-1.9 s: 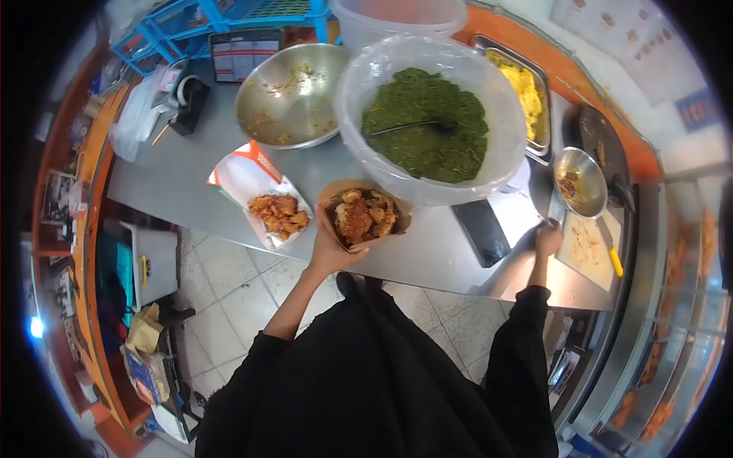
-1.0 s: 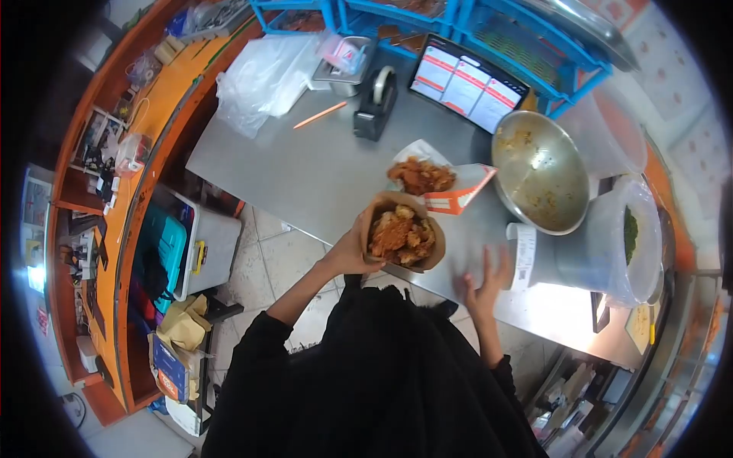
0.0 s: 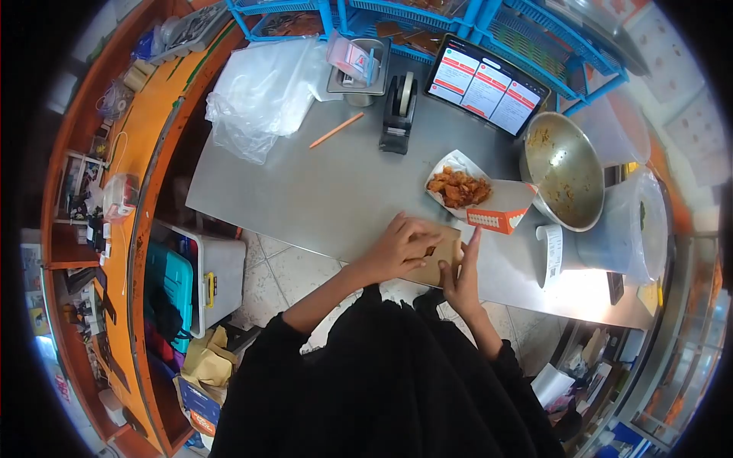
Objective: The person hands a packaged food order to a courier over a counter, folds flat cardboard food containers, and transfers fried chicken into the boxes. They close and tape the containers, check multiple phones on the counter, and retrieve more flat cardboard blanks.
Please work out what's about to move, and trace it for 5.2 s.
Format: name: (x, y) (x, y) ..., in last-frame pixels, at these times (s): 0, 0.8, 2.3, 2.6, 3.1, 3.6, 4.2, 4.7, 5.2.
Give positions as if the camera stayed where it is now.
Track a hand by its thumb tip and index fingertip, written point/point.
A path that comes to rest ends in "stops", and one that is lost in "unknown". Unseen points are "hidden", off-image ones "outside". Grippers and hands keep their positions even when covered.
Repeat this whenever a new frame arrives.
brown kraft paper food box: (433, 253) (368, 235) (373, 222) (372, 222) (374, 221) (377, 217) (378, 234) (381, 239) (356, 248)
left hand: (418, 265)/(433, 229) (363, 250)/(371, 234) (363, 233)/(367, 223) (361, 232)/(363, 221) (363, 232)/(364, 221) (369, 227)/(366, 212) (387, 252)/(390, 205) (380, 272)/(394, 215) (363, 278)/(342, 242)
right hand: (445, 262)/(464, 232) (443, 114)/(459, 104) (369, 262)/(371, 271) (383, 258)/(390, 266) (396, 143)/(388, 157) (392, 151)/(390, 165) (395, 142)/(398, 158) (397, 149)/(393, 161) (375, 234)/(376, 240)

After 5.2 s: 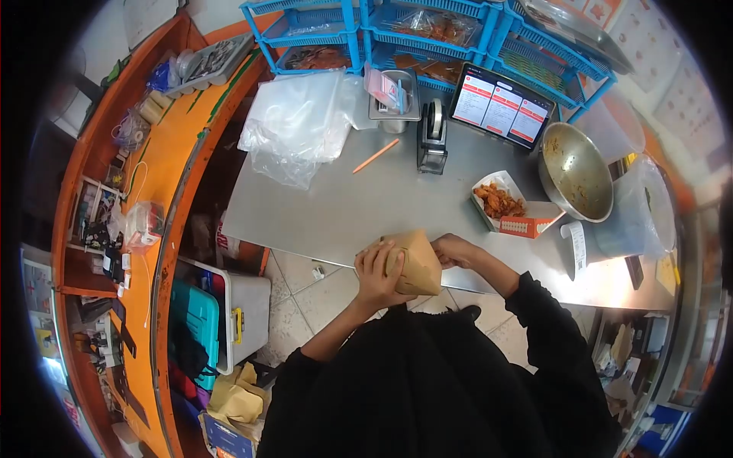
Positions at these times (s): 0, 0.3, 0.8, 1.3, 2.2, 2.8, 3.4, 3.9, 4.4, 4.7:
brown kraft paper food box: (410, 263) (409, 270) (332, 202) stops
white and orange printed chicken box: (512, 207) (512, 207) (513, 208) (488, 195) (473, 210) (472, 215) (476, 222) (472, 228) stops
left hand: (420, 291)/(405, 254) (417, 296)/(398, 266) (354, 218)/(342, 172) (485, 231)/(443, 192) (438, 223)/(460, 210) (452, 229)/(435, 212) (454, 232)/(437, 213) (453, 246)/(445, 237) (459, 249)/(455, 247) (457, 251)/(452, 250)
right hand: (424, 249)/(425, 256) (419, 263)/(414, 268) (530, 237)/(555, 221) (518, 221)/(536, 204) (507, 217)/(502, 205) (502, 218)/(500, 212) (501, 228)/(498, 224) (477, 241)/(469, 253) (480, 238)/(467, 231) (479, 236)/(467, 230)

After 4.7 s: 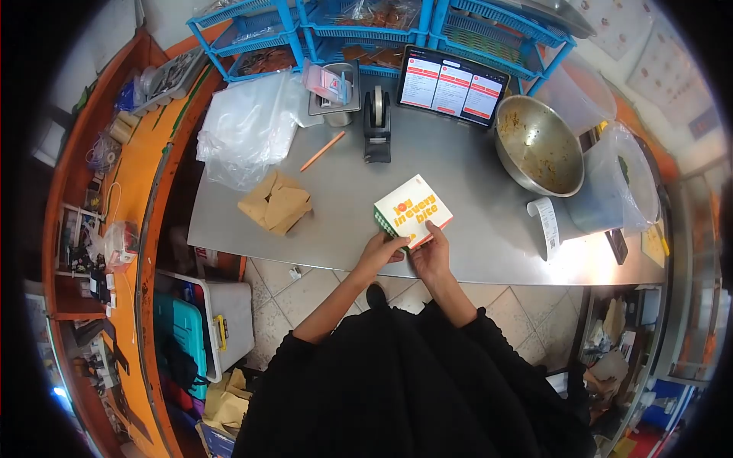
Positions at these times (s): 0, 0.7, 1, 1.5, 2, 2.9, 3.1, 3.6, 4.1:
white and orange printed chicken box: (412, 213) (344, 227) (340, 256) (320, 229) (307, 218) (314, 227) (271, 195) (372, 228) (369, 230)
white paper receipt: (546, 226) (546, 226) (546, 226) (546, 226) (546, 226) (546, 226) (544, 213) (446, 211) (380, 232)
left hand: (407, 239)/(406, 239) (341, 235)/(325, 230) (332, 261)/(331, 253) (304, 236)/(320, 225) (290, 222)/(307, 213) (294, 231)/(307, 224) (263, 198)/(274, 195) (360, 223)/(350, 224) (365, 229)/(345, 228)
right hand: (431, 222)/(420, 216) (403, 152)/(403, 153) (384, 124)/(379, 141) (383, 152)/(387, 172) (363, 212)/(380, 226) (447, 207)/(454, 206) (539, 218)/(553, 218) (451, 216)/(453, 197) (396, 242)/(393, 218)

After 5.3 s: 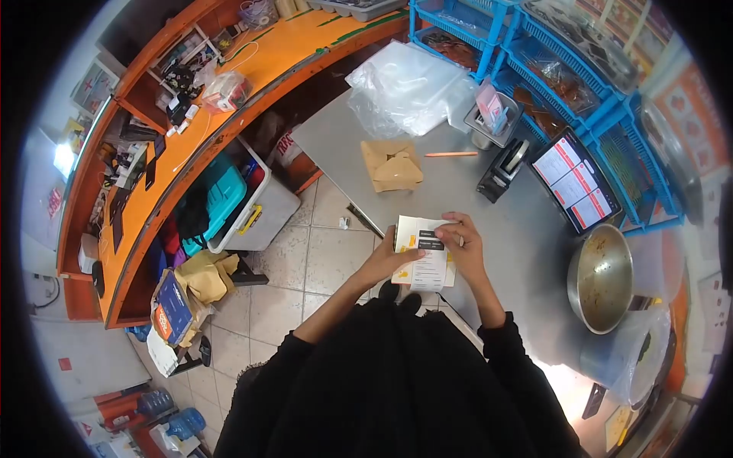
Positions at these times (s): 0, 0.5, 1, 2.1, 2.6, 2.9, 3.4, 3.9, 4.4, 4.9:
white and orange printed chicken box: (425, 252) (426, 280) (397, 247) (361, 226) (391, 256) (393, 259) (402, 289) (429, 311) (417, 215) (377, 211)
white paper receipt: (429, 258) (426, 284) (398, 254) (345, 249) (353, 292) (356, 290) (375, 282) (406, 304) (434, 214) hidden
left hand: (422, 251)/(407, 230) (420, 284)/(403, 246) (382, 244)/(392, 240) (329, 211)/(368, 214) (352, 231)/(382, 230) (360, 241)/(383, 233) (366, 267)/(386, 269) (411, 293)/(417, 307) (437, 218)/(406, 195) (210, 254)/(218, 257)
right hand: (442, 234)/(442, 228) (446, 242)/(453, 212) (507, 173)/(497, 180) (458, 230)/(462, 239) (402, 285)/(433, 282) (400, 279)/(432, 278) (423, 274)/(430, 264) (461, 272)/(473, 265) (467, 248)/(474, 236) (343, 167)/(352, 157)

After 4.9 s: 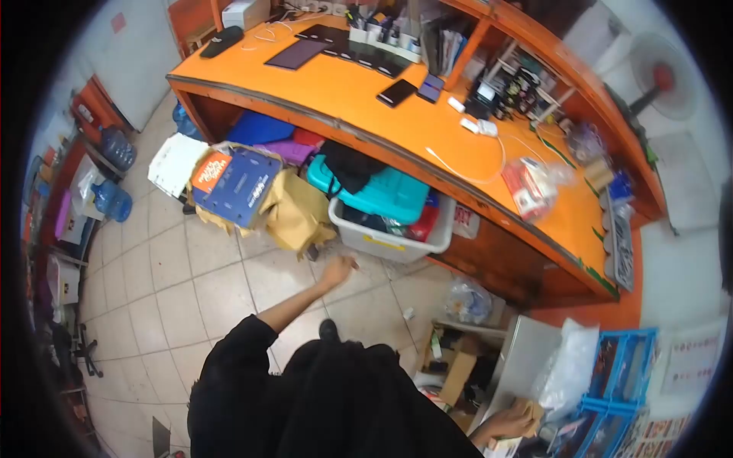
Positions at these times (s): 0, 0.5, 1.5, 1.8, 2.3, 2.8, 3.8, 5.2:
black phone with light blue screen: (359, 54) (359, 54) (359, 54) (371, 51) (367, 59) (356, 69) (358, 72) (367, 76)
left hand: (355, 261)/(355, 269) (387, 115)/(380, 102) (410, 98)/(402, 88) (385, 65)/(379, 56) (379, 70)/(374, 61) (371, 77)/(364, 67) (373, 79)/(365, 68) (365, 54)/(356, 48)
right hand: (519, 402)/(529, 405) (421, 142)/(426, 136) stops

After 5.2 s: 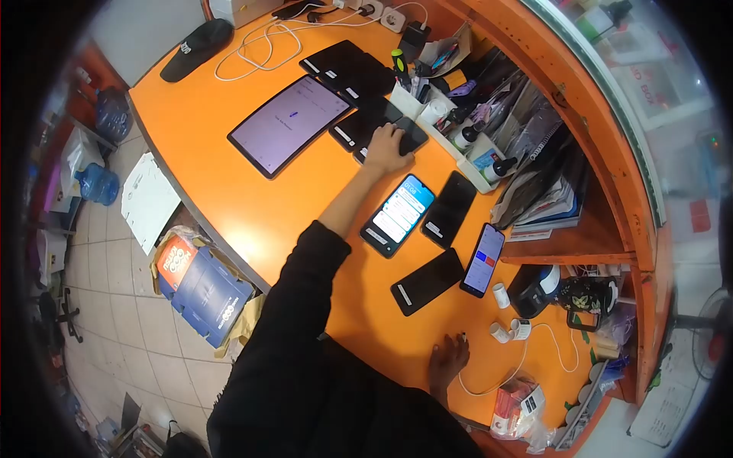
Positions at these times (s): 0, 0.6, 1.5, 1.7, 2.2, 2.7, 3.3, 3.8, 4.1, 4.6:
black phone with blue-grey wallpaper: (361, 124) (328, 155) (307, 188) (306, 188) (306, 188) (306, 189) (308, 189) (328, 158) (330, 158) (352, 145)
left hand: (411, 152)/(401, 128) (338, 176)/(336, 154) (326, 190)/(303, 164) unknown

